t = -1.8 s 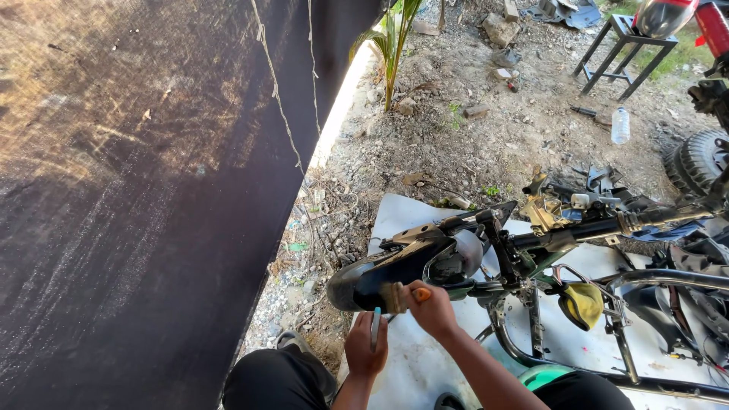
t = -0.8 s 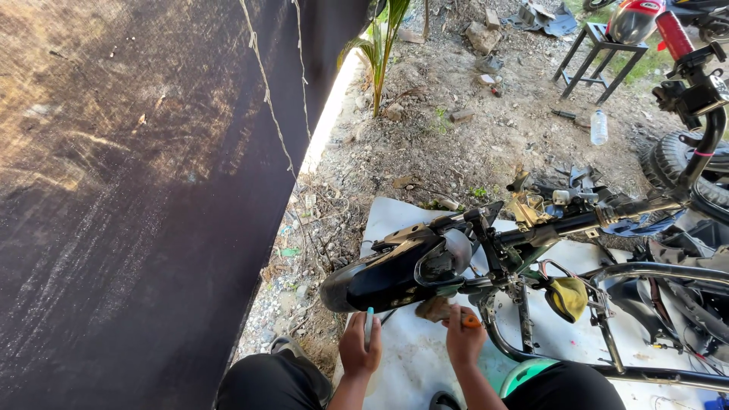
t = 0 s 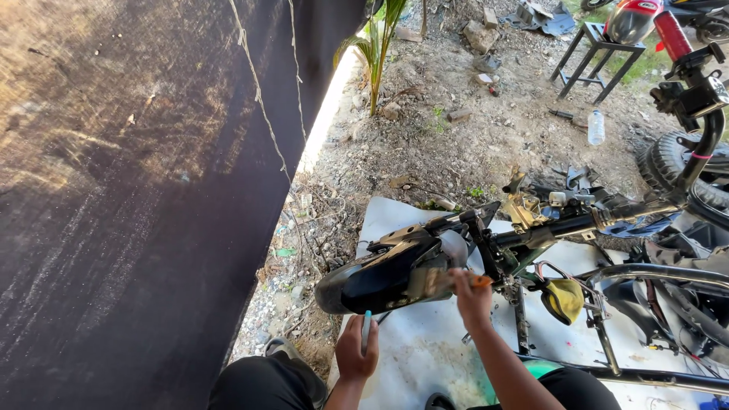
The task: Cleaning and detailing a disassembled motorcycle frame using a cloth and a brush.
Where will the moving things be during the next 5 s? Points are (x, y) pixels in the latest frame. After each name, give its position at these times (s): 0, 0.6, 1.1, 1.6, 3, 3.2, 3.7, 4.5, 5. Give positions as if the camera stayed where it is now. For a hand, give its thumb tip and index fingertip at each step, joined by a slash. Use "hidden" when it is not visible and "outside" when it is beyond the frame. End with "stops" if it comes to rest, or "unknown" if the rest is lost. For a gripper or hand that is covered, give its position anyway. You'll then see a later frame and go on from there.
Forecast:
paintbrush with orange-tipped handle: (447, 281) (467, 266) (431, 254) (450, 271) (518, 284) (574, 305) (573, 321) (491, 319) (492, 314)
spray bottle with teal nozzle: (364, 335) (366, 337) (366, 337) (368, 337) (417, 341) (433, 346) (442, 337) (441, 336) (434, 340)
left hand: (373, 320)/(372, 323) (375, 323)/(373, 323) (375, 323)/(374, 324) (378, 323)/(377, 324) (434, 331)/(429, 328) (454, 339)/(448, 334) (461, 325)/(450, 329) (457, 328)/(449, 325) (450, 332)/(440, 333)
right hand: (456, 272)/(450, 273) (475, 261)/(470, 261) (426, 273)/(421, 264) (447, 278)/(445, 271) (541, 285)/(530, 280) (604, 309)/(587, 302) (604, 323)/(583, 319) (503, 315)/(496, 317) (502, 309)/(497, 313)

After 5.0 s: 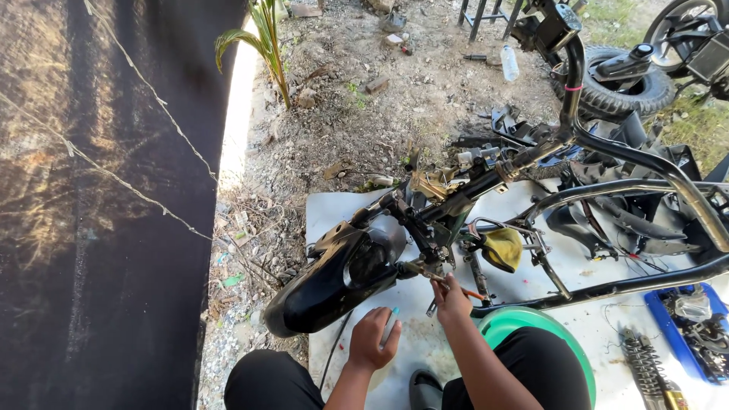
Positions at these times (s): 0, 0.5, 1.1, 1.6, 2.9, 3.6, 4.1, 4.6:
paintbrush with orange-tipped handle: (444, 281) (454, 273) (433, 277) (417, 251) (426, 275) (421, 284) (424, 303) (436, 287)
right hand: (452, 273)/(449, 278) (463, 265)/(459, 264) (431, 277)/(434, 271) (413, 242)/(421, 247) (425, 284)/(423, 277) (421, 308)/(415, 297) (424, 305)/(425, 299) (447, 292)/(445, 286)

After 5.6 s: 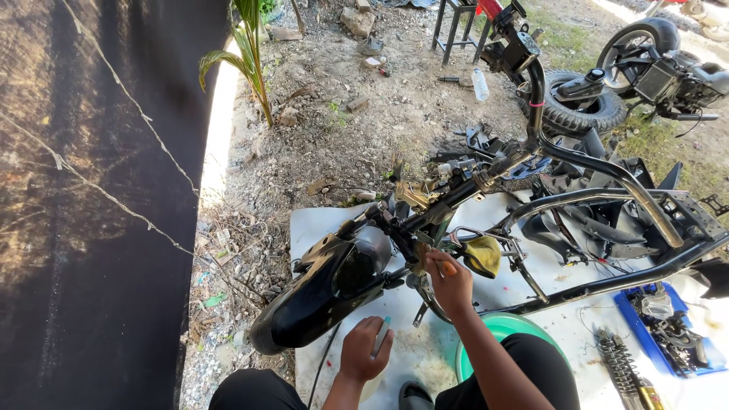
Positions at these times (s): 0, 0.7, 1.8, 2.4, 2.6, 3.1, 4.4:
paintbrush with orange-tipped handle: (435, 260) (404, 242) (402, 211) (410, 247) (417, 241) (398, 227) (385, 229)
spray bottle with teal nozzle: (377, 341) (380, 338) (379, 334) (355, 316) (359, 316) (356, 318) (362, 319)
left hand: (390, 329)/(383, 334) (392, 328)/(385, 332) (391, 325)/(383, 329) (366, 302)/(361, 307) (369, 304)/(363, 310) (367, 301)/(361, 311) (373, 309)/(369, 307)
right hand: (429, 260)/(430, 256) (403, 248)/(402, 241) (399, 224)/(396, 217) (412, 258)/(409, 249) (417, 248)/(416, 241) (393, 235)/(393, 229) (385, 240)/(384, 236)

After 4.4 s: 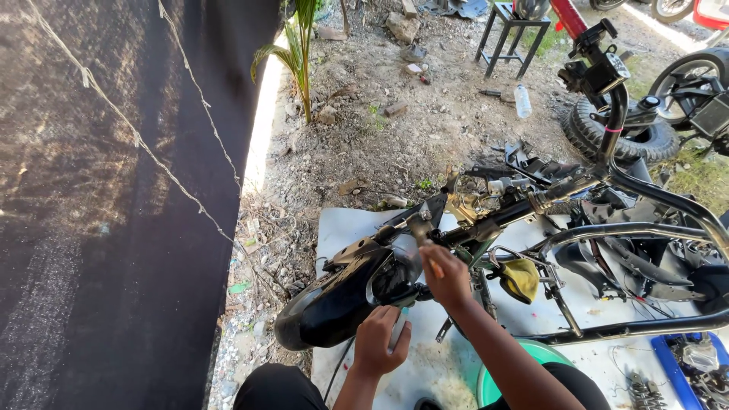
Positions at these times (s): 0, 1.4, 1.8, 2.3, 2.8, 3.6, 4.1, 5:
paintbrush with orange-tipped handle: (425, 241) (403, 235) (419, 242) (435, 255) (440, 251) (465, 277) (449, 282) (461, 264)
right hand: (423, 253)/(423, 248) (396, 253)/(395, 246) (416, 266)/(413, 259) (438, 265)/(437, 261) (445, 246)/(442, 237) (466, 276)/(466, 266) (445, 285)/(443, 275) (466, 287)/(459, 274)

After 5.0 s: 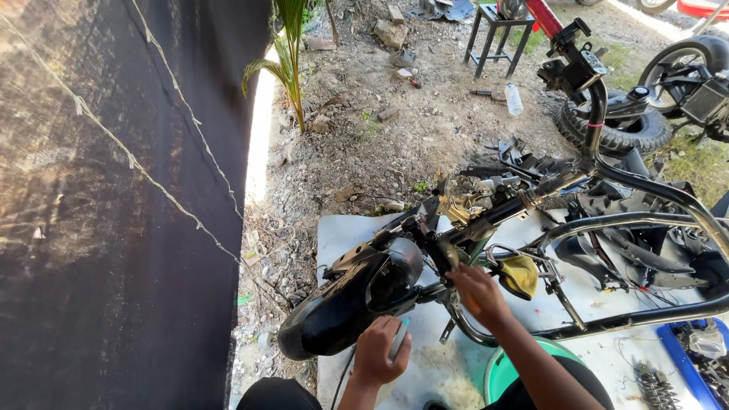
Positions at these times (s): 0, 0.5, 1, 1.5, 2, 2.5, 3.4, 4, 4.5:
paintbrush with orange-tipped handle: (453, 262) (456, 265) (474, 270) (484, 261) (486, 274) (482, 270) (479, 283) (475, 296) (476, 276)
left hand: (407, 336)/(402, 330) (408, 335)/(404, 328) (409, 335)/(405, 328) (409, 335)/(404, 332) (412, 336)/(406, 332) (413, 340)/(407, 337) (420, 339)/(414, 336) stops
right hand: (459, 285)/(452, 273) (457, 277)/(451, 268) (473, 269)/(472, 264) (490, 265)/(491, 260) (490, 267)/(489, 262) (484, 268)/(480, 263) (478, 279)/(478, 276) (479, 288)/(478, 282) (475, 278)/(474, 272)

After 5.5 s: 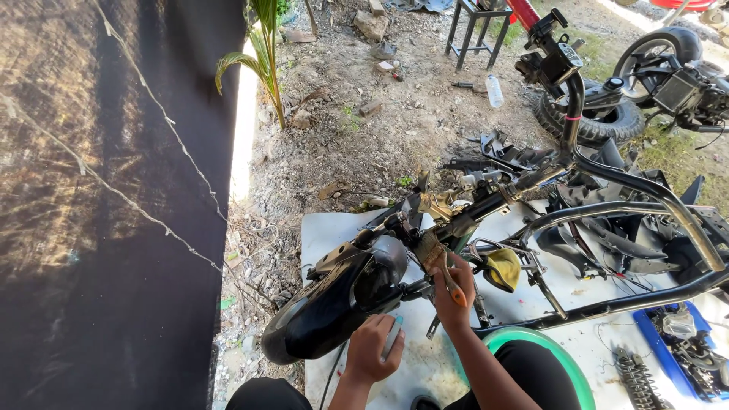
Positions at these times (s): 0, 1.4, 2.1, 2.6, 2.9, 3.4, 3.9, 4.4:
paintbrush with orange-tipped handle: (440, 265) (439, 260) (412, 238) (391, 250) (391, 249) (389, 229) (388, 231) (369, 229)
spray bottle with teal nozzle: (387, 341) (368, 329) (372, 326) stops
left hand: (400, 334)/(395, 329) (380, 316)/(373, 327) (381, 314)/(378, 309) (380, 313)/(376, 315) (382, 319)/(376, 322) (382, 320)/(378, 319) stops
right hand: (436, 269)/(442, 259) (441, 262)/(437, 274) (414, 244)/(412, 249) (387, 253)/(392, 254) (388, 253)/(393, 254) (386, 231)/(388, 244) (386, 237)/(391, 247) (365, 227)/(376, 237)

